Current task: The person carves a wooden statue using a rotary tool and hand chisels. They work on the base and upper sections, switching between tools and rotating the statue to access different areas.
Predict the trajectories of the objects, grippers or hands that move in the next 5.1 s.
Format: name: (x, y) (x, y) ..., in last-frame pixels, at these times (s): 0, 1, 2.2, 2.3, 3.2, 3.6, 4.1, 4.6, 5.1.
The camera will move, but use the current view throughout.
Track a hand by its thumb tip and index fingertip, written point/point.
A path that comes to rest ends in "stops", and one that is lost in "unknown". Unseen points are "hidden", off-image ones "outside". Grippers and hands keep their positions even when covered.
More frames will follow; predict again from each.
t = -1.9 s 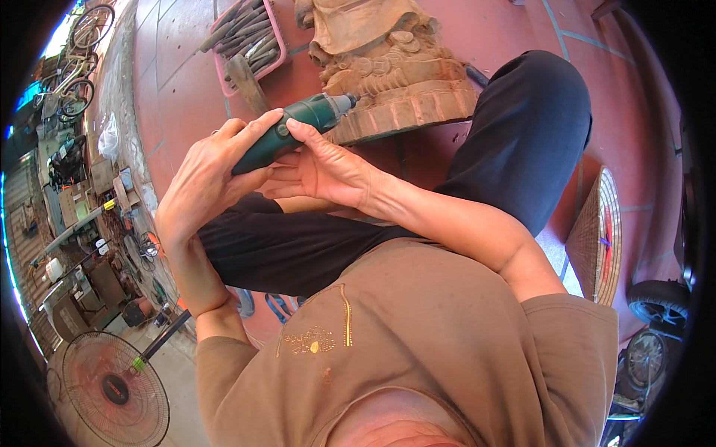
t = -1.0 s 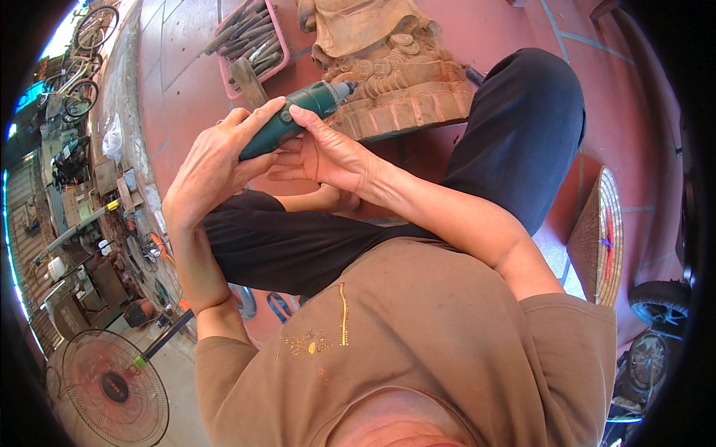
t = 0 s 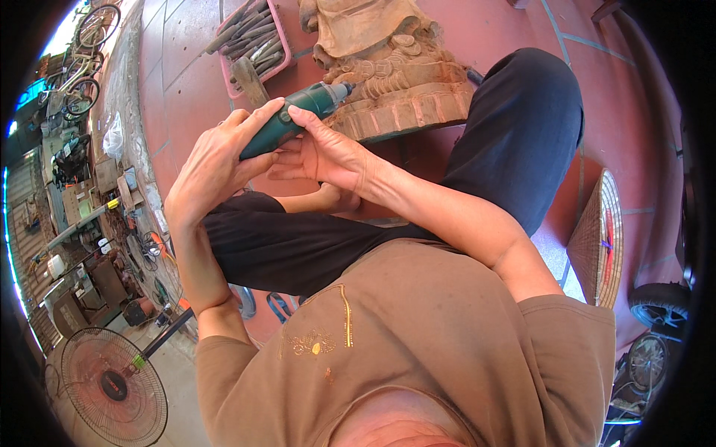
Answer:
green rotary tool: (291, 118) (291, 131) (315, 93) (315, 93) (316, 93) (330, 85) (305, 95) (193, 84) (137, 96)
left hand: (268, 156)/(280, 97) (265, 171)/(277, 110) (258, 159)/(256, 108) (259, 152)/(256, 110) (262, 141)/(253, 109) (307, 142)/(298, 67) (310, 133)/(288, 85) (219, 111)/(197, 76) (141, 92)/(151, 88)
right hand: (293, 105)/(271, 124) (293, 119)/(267, 141) (342, 61)/(304, 77) (343, 60)/(305, 77) (331, 72)/(297, 87) (302, 111)/(295, 107) (279, 152)/(282, 110) (396, 37)/(369, 6) (543, 139)/(555, 132)

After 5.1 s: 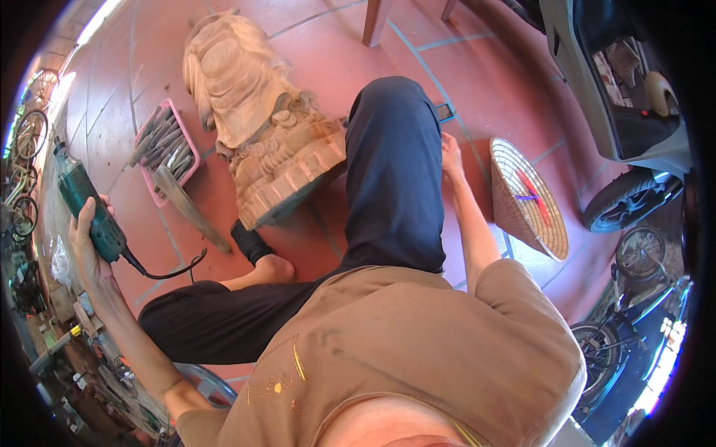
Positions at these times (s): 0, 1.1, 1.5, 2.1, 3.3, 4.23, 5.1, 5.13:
green rotary tool: (86, 203) (92, 207) (95, 208) (91, 214) (94, 209) (91, 213) (80, 345) (86, 346)
left hand: (90, 199)/(95, 196) (91, 199)/(100, 195) (95, 200)/(103, 198) (92, 210)/(102, 208) (94, 203)/(103, 201) (92, 208)/(97, 205) (82, 333)/(80, 335) (86, 341)/(84, 344)
right hand: (430, 147)/(439, 136) (433, 133)/(432, 125) (433, 129)/(432, 125) (429, 133)/(431, 124) (421, 129)/(420, 120) (432, 138)/(431, 127) (423, 56)/(419, 47) (419, 50)/(415, 41)

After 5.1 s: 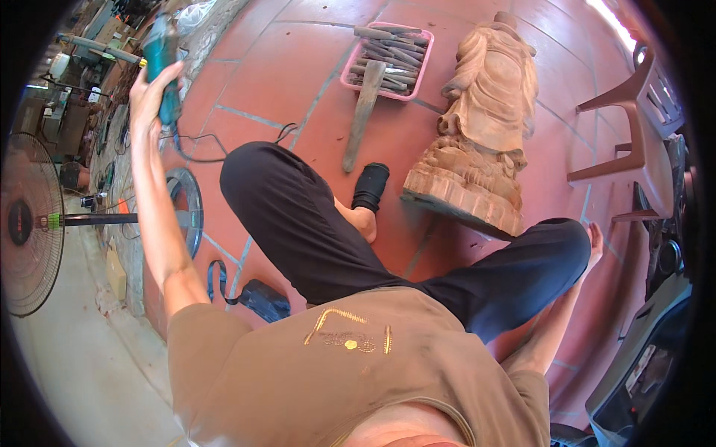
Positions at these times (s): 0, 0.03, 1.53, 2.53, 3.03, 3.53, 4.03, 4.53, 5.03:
green rotary tool: (161, 69) (164, 77) (277, 170) hidden hidden hidden hidden hidden hidden
dark-handled hand chisel: (513, 210) (513, 210) (513, 210) (513, 210) (513, 210) (513, 210) (537, 204) (475, 94) (348, 35)
left hand: (180, 65)/(171, 64) (172, 74)/(163, 74) (298, 182)/(281, 168) (283, 156)/(268, 140) (325, 28)/(327, 4) (416, 76)/(441, 59) (424, 67)/(444, 46) (463, 108)/(478, 79) (353, 50)/(348, 46)
right hand: (588, 230)/(592, 222) (591, 224)/(595, 216) (554, 150)/(552, 138) (547, 176)/(551, 159) (597, 194)/(601, 182) (526, 206)/(539, 200) (529, 206)/(538, 208) (489, 108)/(492, 90) (508, 149)/(519, 129)

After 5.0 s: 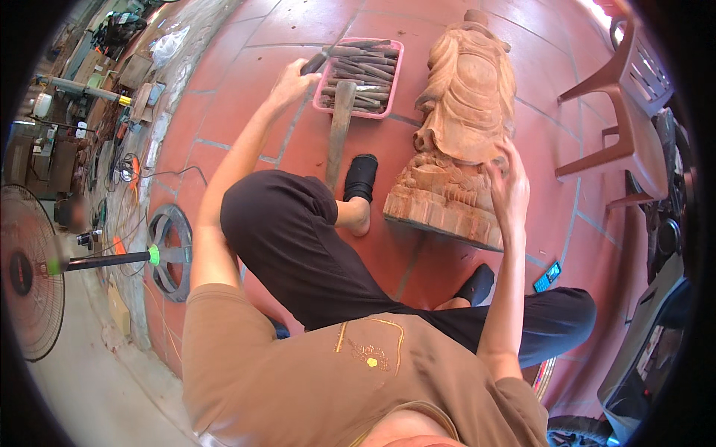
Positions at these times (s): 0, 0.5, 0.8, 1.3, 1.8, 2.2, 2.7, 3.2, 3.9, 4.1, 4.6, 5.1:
carved wooden statue: (464, 134) (464, 134) (464, 134) (464, 134) (460, 135) stops
dark-handled hand chisel: (313, 64) (326, 98) (323, 103) stops
left hand: (321, 77)/(317, 72) (325, 110)/(316, 100) (323, 110)/(315, 95) (370, 58)/(372, 45) (400, 130)/(399, 134) (405, 144)/(413, 156) (393, 152)/(401, 166) (384, 158)/(393, 170) (400, 153)/(406, 164) (395, 153)/(401, 164) (379, 157)/(386, 166) (389, 155)/(393, 164)
right hand: (489, 164)/(499, 142) (479, 194)/(490, 179) (478, 193)/(487, 179) (483, 193)/(495, 178) (493, 198)/(500, 193) (496, 200)/(501, 197) (492, 204)/(497, 200) (500, 204)/(501, 200) (507, 203)/(495, 199) (501, 205)/(490, 200) (494, 208)/(486, 205) (483, 202)/(494, 197)

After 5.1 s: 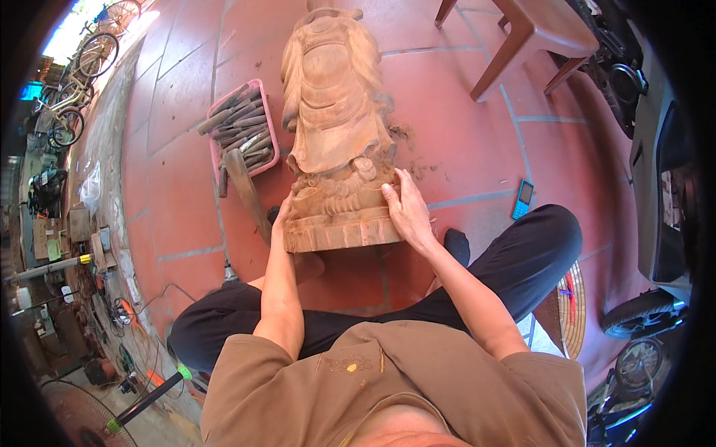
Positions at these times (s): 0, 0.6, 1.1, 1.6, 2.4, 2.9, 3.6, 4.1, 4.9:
carved wooden statue: (338, 134) (343, 131) (338, 133) (336, 143) (370, 136) (384, 126) (423, 118) (420, 117) (412, 112)
left hand: (294, 189)/(307, 192) (288, 188)/(300, 193) (288, 176)/(302, 178) (280, 169)/(298, 175) (333, 155)/(327, 183) (370, 156)/(352, 178) (433, 162)/(399, 155) (412, 225)/(402, 200) (406, 214)/(412, 208)
right hand: (388, 186)/(403, 170) (385, 187)/(392, 174) (396, 180)/(398, 170) (406, 179)/(405, 171) (451, 168)/(450, 167) (460, 171)/(459, 166) (482, 175)/(477, 167) (482, 174)/(477, 166) (472, 176)/(467, 169)

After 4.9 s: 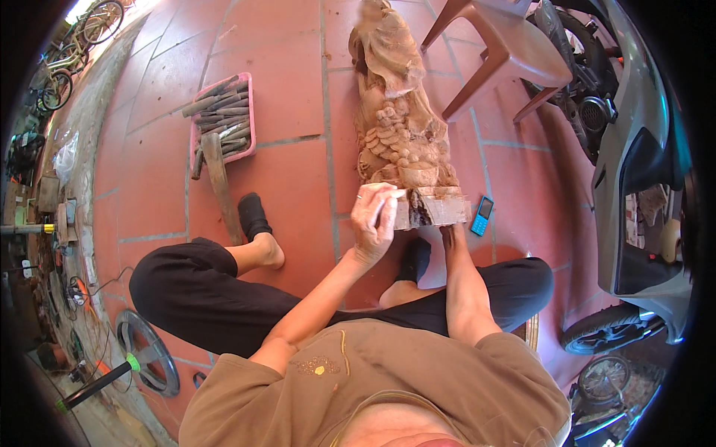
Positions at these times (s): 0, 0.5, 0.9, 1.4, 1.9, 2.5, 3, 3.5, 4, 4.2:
carved wooden statue: (398, 117) (366, 123) (366, 119) (362, 126) (360, 134) (358, 148) (357, 149) (357, 141) (354, 134) (354, 130)
left hand: (390, 199)/(396, 194) (299, 177)/(309, 170) (305, 177)/(312, 161) (301, 171)/(311, 168) (302, 167)/(312, 162) (290, 173)/(306, 168) (273, 166)/(280, 159) (263, 161)/(272, 155) (261, 153)/(268, 148) (263, 153)/(269, 147)
right hand: (443, 185)/(439, 179) (398, 196)/(394, 189) (397, 182)/(395, 177) (377, 162)/(380, 144) (383, 166)/(375, 147) (411, 162)/(405, 149) (449, 165)/(447, 153) (458, 161)/(457, 151) (473, 168)/(475, 160) (472, 168)/(474, 160)

